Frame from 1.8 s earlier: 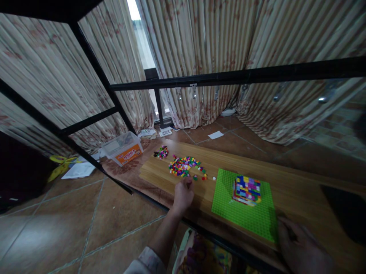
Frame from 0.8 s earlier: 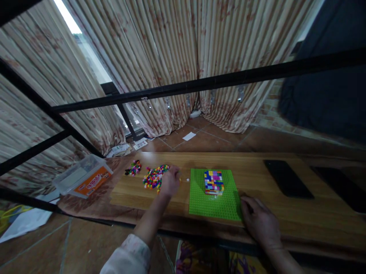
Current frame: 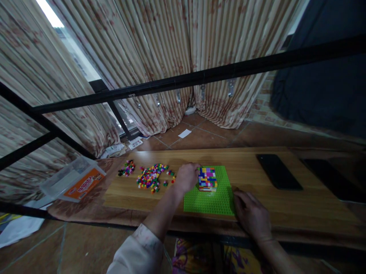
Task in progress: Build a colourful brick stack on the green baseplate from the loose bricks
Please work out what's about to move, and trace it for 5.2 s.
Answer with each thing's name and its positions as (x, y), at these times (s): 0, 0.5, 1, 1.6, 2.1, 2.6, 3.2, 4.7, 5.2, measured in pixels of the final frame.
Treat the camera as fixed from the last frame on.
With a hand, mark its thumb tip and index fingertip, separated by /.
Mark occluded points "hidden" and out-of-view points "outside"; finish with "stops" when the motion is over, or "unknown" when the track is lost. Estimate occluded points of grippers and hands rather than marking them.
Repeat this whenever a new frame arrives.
left hand: (198, 172)/(203, 172) (198, 172)/(204, 169) (200, 169)/(202, 169) (201, 169)/(203, 170) (200, 169)/(201, 170) (185, 176)/(187, 175) (157, 198)/(159, 195) (198, 175)/(201, 173) (198, 175)/(199, 171)

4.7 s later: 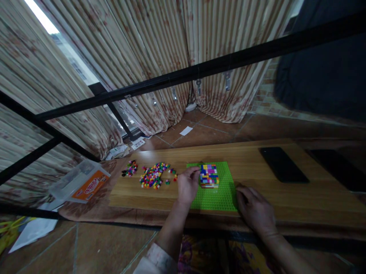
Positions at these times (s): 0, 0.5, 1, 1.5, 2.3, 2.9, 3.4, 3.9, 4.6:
left hand: (199, 172)/(202, 170) (199, 172)/(200, 168) (198, 168)/(199, 166) (199, 167)/(200, 165) (190, 169)/(193, 168) (135, 196)/(137, 189) (136, 186)/(136, 181) (136, 186)/(137, 180) (128, 185)/(130, 180)
right hand: (240, 194)/(236, 191) (240, 194)/(237, 191) (239, 194)/(237, 192) (239, 193)/(236, 191) (239, 194)/(237, 191) (243, 199)/(239, 193) (167, 182)/(161, 182) (162, 178)/(160, 179) (163, 179)/(161, 178)

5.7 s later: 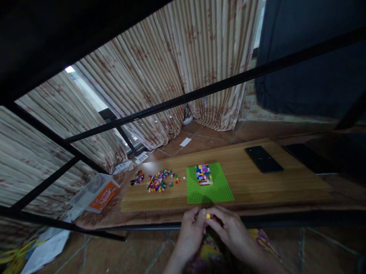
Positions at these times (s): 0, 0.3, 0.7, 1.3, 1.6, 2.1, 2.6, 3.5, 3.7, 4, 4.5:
small yellow brick: (208, 216) (216, 216) (224, 199) (229, 196) (212, 192) (193, 188) (178, 184) stops
small orange-yellow brick: hidden (203, 217) (188, 206) hidden hidden hidden hidden hidden hidden hidden hidden
left hand: (207, 209)/(208, 223) (203, 208)/(203, 221) (189, 201)/(186, 203) (192, 193)/(190, 192) (179, 194)/(179, 195) (173, 190)/(173, 186) (157, 191)/(158, 187) (166, 185)/(170, 185) (170, 187)/(173, 187) stops
right hand: (207, 219)/(206, 225) (215, 219)/(212, 216) (226, 202)/(221, 197) (230, 195)/(225, 193) (204, 203)/(203, 204) (179, 187)/(176, 190) (171, 174)/(173, 172) (167, 188)/(168, 188) (169, 187)/(170, 189) (180, 182)/(182, 182) (203, 169)/(202, 170)

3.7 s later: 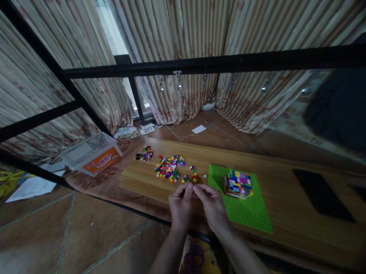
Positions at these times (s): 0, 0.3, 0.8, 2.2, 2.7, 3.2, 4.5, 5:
left hand: (194, 185)/(195, 186) (196, 182)/(196, 183) (189, 180)/(189, 178) stops
right hand: (194, 187)/(193, 187) (215, 187)/(213, 186) (242, 177)/(239, 177) (241, 177)/(236, 177) (238, 176)/(235, 177) (245, 180)/(241, 179) (240, 179)/(231, 172) (248, 180)/(231, 164)

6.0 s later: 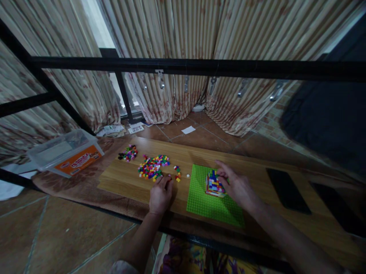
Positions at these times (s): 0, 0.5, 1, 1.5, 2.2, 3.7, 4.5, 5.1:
left hand: (171, 181)/(172, 180) (171, 181)/(172, 180) (171, 181)/(172, 180) (171, 181)/(171, 180) (204, 205)/(199, 198) (173, 181)/(174, 174) (171, 181)/(173, 178) (170, 180)/(174, 177)
right hand: (221, 178)/(214, 162) (222, 175)/(217, 162) (218, 171)/(216, 166) (215, 172)/(212, 174) (230, 214)/(220, 205) (235, 180)/(228, 178) (222, 177)/(218, 175) (221, 173)/(219, 170)

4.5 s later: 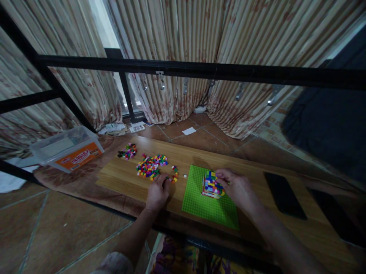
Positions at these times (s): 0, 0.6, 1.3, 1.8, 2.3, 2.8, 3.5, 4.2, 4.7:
small white brick: (185, 176) (185, 176) (185, 176) (185, 176) (197, 184) (213, 194) (248, 203) (228, 182) hidden
right hand: (218, 179)/(214, 176) (218, 175)/(216, 171) (216, 176)/(216, 172) (191, 186)/(184, 180) (188, 177)/(183, 175) (216, 199)/(212, 198) (250, 205)/(250, 201) (232, 183)/(224, 180) (221, 180)/(214, 177)

